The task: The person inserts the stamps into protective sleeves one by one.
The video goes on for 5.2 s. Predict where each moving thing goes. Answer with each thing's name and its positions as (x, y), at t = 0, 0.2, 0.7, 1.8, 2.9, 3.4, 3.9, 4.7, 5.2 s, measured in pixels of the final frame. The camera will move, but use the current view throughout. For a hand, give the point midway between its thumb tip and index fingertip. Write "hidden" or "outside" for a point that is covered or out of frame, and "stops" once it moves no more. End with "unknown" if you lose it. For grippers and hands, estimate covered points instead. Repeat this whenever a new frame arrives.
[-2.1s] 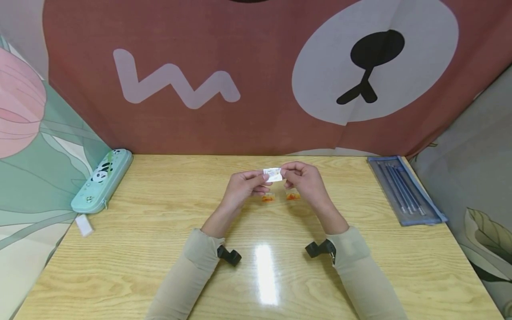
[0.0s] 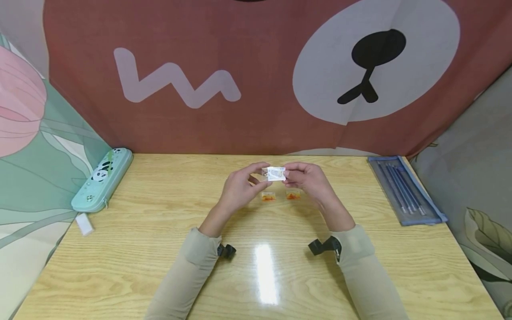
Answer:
white stamp in clear sleeve: (276, 173) (277, 173) (276, 174) (275, 175) (271, 173) (258, 169) (245, 170) (237, 175) (237, 176)
left hand: (273, 175) (273, 172) (274, 175) (275, 175) (271, 173) (257, 169) (244, 170) (237, 176) (235, 174)
right hand: (285, 171) (286, 171) (286, 171) (286, 173) (284, 170) (278, 171) (283, 179) (277, 188) (275, 192)

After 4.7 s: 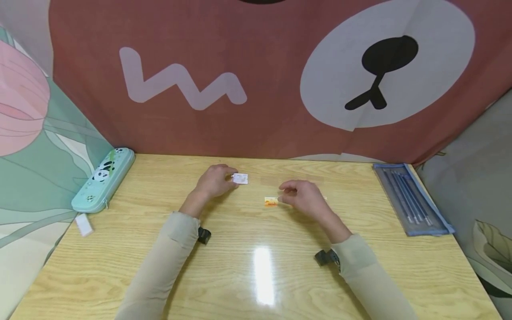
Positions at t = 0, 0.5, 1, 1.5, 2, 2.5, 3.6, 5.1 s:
orange and yellow stamp: (271, 202) (271, 202) (271, 202) (271, 202) (271, 202) (271, 202) (278, 189) (295, 167)
left hand: (240, 179) (238, 178) (260, 173) (267, 179) (269, 180) (268, 183) (269, 178) (268, 173)
right hand: (281, 193) (278, 197) (278, 198) (278, 198) (276, 200) (276, 202) (284, 190) (302, 167)

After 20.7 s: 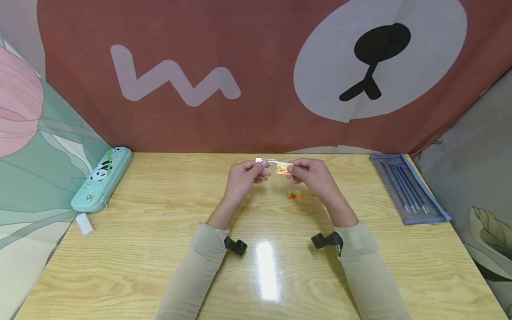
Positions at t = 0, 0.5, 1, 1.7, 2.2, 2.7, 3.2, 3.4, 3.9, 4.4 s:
clear plastic sleeve: (269, 164) (268, 164) (269, 166) (271, 169) (275, 169) stops
left hand: (270, 164) (268, 162) (270, 163) (273, 164) (275, 164) (277, 164) (278, 169) stops

